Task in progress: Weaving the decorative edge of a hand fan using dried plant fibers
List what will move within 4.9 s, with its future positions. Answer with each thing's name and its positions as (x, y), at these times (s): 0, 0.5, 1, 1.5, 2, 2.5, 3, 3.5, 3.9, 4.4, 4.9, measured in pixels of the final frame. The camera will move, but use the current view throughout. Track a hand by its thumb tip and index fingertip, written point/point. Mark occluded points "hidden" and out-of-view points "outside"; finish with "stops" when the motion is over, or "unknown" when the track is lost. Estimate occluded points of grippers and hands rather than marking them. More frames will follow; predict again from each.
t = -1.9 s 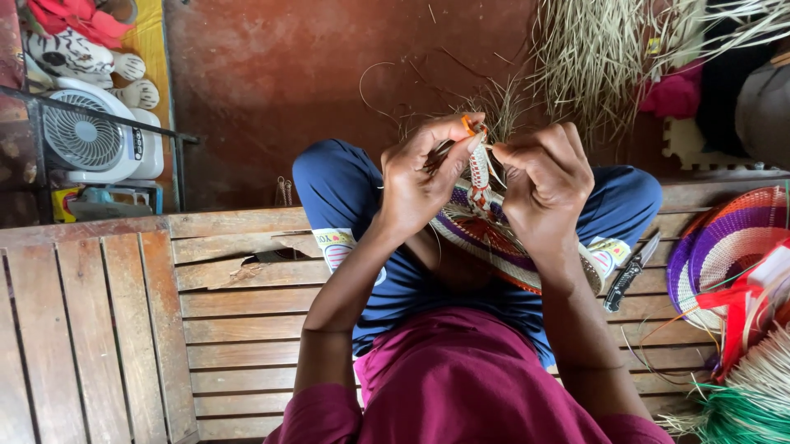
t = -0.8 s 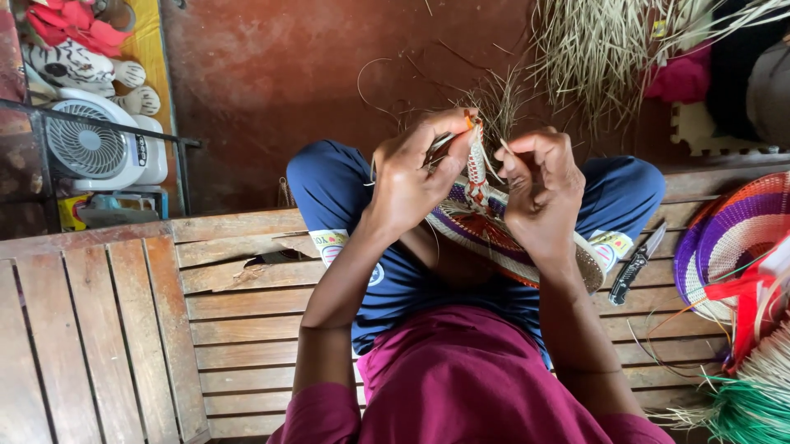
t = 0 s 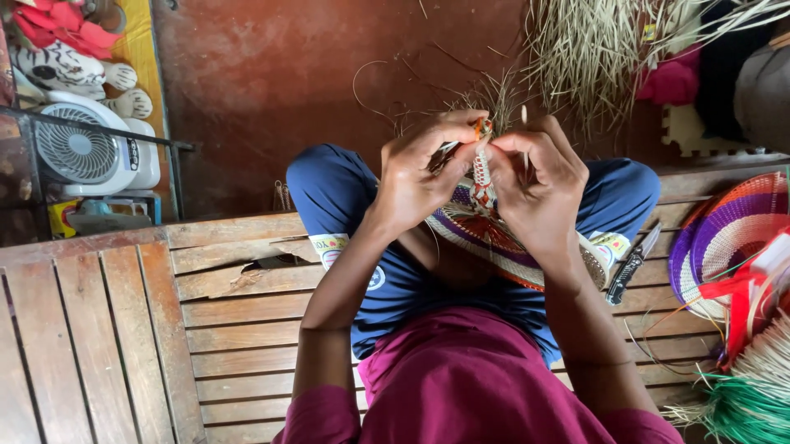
left hand: (476, 142)/(480, 131) (479, 129)/(484, 106) (470, 131)/(476, 115) (470, 133)/(471, 120) (472, 132)/(474, 118) (462, 141)/(467, 126) (454, 137)/(461, 128) (480, 161)/(469, 162) (464, 147)/(455, 143) (462, 141)/(457, 138) (464, 139)/(458, 139)
right hand: (495, 141)/(492, 142) (503, 181)/(506, 183) (523, 160)/(513, 125) (491, 156)/(481, 145) (495, 156)/(483, 144) (486, 147)/(479, 150) (492, 140)/(479, 147) (491, 151)/(479, 151) (495, 148)/(477, 144) (515, 143)/(483, 155) (517, 164)/(485, 168)

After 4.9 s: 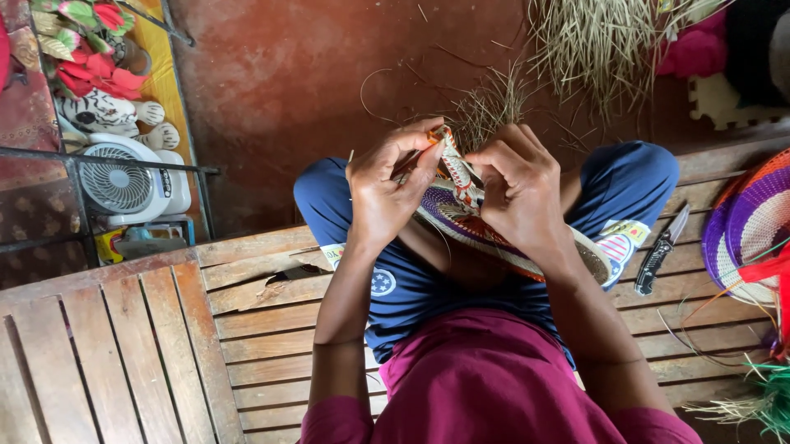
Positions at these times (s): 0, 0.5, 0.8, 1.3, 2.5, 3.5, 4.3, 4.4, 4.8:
left hand: (441, 145)/(435, 145) (455, 141)/(451, 137) (456, 141)/(451, 139) (459, 139)/(454, 138) (441, 149)/(438, 142) (450, 151)/(443, 147) (453, 153)/(446, 149) stops
right hand: (501, 163)/(467, 169) (496, 155)/(490, 158) (493, 152)/(492, 157) (492, 153)/(493, 156) (488, 161)/(468, 151) (487, 151)/(467, 156) (512, 149)/(477, 162) (514, 151)/(477, 164) (522, 160)/(480, 165)

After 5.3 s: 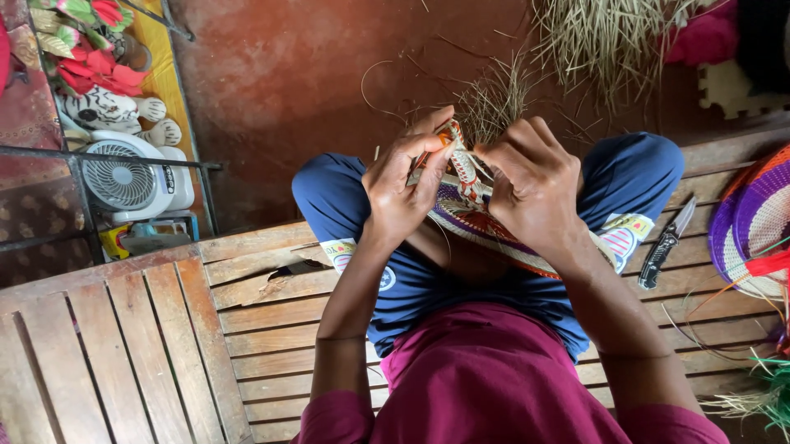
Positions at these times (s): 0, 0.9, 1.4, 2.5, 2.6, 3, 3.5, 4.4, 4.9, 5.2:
left hand: (451, 146)/(445, 147) (466, 142)/(470, 137) (465, 138)/(464, 134) (464, 144)/(462, 142) (463, 145)/(462, 143) (459, 154)/(459, 146) (464, 145)/(462, 136) (465, 149)/(460, 129) (447, 155)/(440, 134) (444, 152)/(441, 136)
right hand: (523, 162)/(477, 164) (504, 146)/(498, 149) (505, 146)/(498, 150) (472, 145)/(474, 140) (472, 144)/(470, 144) (476, 140)/(474, 154) (518, 161)/(515, 170) (498, 184)/(503, 195) (493, 166)/(501, 114) (472, 174)/(465, 172)

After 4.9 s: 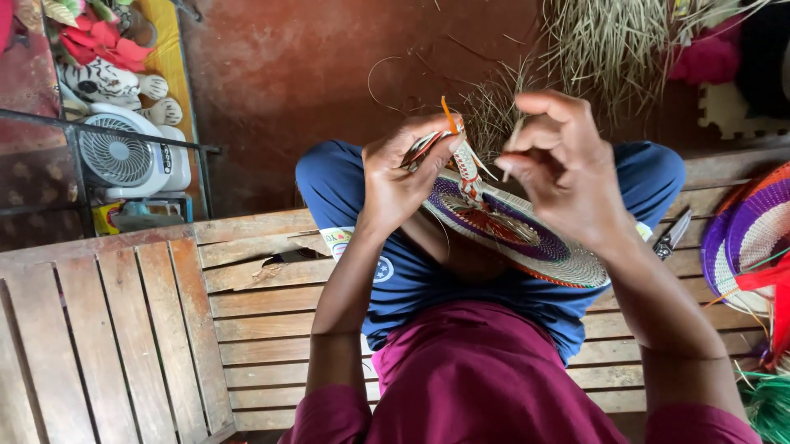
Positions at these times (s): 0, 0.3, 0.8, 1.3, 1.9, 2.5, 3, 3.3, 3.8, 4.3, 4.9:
round woven hand fan with braided handle: (494, 224) (492, 223) (492, 223) (493, 222) (488, 224) (478, 214) (483, 216) (479, 213) (481, 211) stops
left hand: (460, 142)/(455, 119) (457, 139)/(456, 121) (460, 136)/(458, 118) (461, 138)/(462, 117) (450, 142)/(450, 123) (456, 244)/(457, 244) (453, 173)/(449, 166) (422, 142)/(415, 145) (429, 136)/(417, 140) (432, 134)/(422, 138) (440, 131)/(428, 137)
right hand: (505, 155)/(518, 102) (483, 162)/(477, 159) (482, 158)/(469, 147) (485, 150)/(471, 149) (464, 152)/(468, 155) (490, 132)/(466, 143) (464, 131)/(450, 142) (460, 130)/(445, 146) (462, 128)/(449, 147) (470, 127)/(460, 150) (481, 137)/(464, 152)

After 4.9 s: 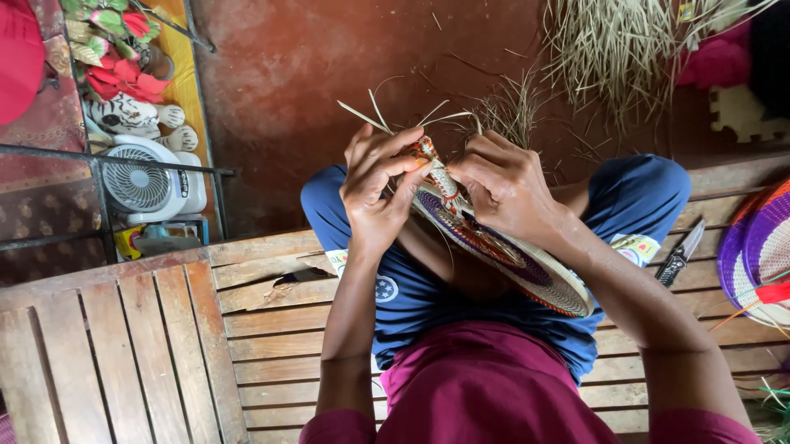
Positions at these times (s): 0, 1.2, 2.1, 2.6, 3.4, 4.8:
round woven hand fan with braided handle: (481, 238) (483, 237) (430, 219) (499, 201) (516, 225) (517, 238)
folding knife with black handle: (678, 258) (678, 258) (678, 258) (669, 238) (705, 176) (530, 187)
left hand: (432, 163)/(420, 170) (433, 159)/(433, 159) (346, 169)/(337, 174) (425, 121)/(450, 126) (501, 141)/(499, 144) (498, 165)/(498, 167)
right hand: (474, 166)/(457, 181) (467, 164)/(457, 174) (613, 110)/(624, 101) (660, 238)/(688, 223) (703, 167)/(717, 168) (506, 197)/(521, 198)

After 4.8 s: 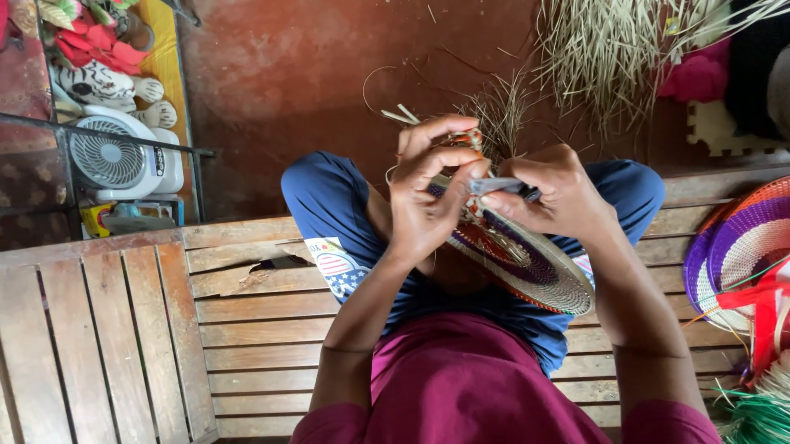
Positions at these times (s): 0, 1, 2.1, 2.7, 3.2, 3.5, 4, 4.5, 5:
round woven hand fan with braided handle: (496, 239) (487, 238) (472, 230) (450, 226) stops
folding knife with black handle: (512, 187) (739, 161) (587, 272) stops
left hand: (482, 163)/(482, 165) (470, 151)/(466, 150) (438, 159)/(436, 165) (401, 134)/(396, 135) (403, 132)/(397, 135) (403, 131)/(397, 134) (403, 133)/(397, 135) (406, 130)/(402, 133) (407, 133)/(408, 135)
right hand: (489, 197)/(503, 199) (754, 126)/(747, 148) (550, 270)/(562, 216) (485, 225)/(503, 225) stops

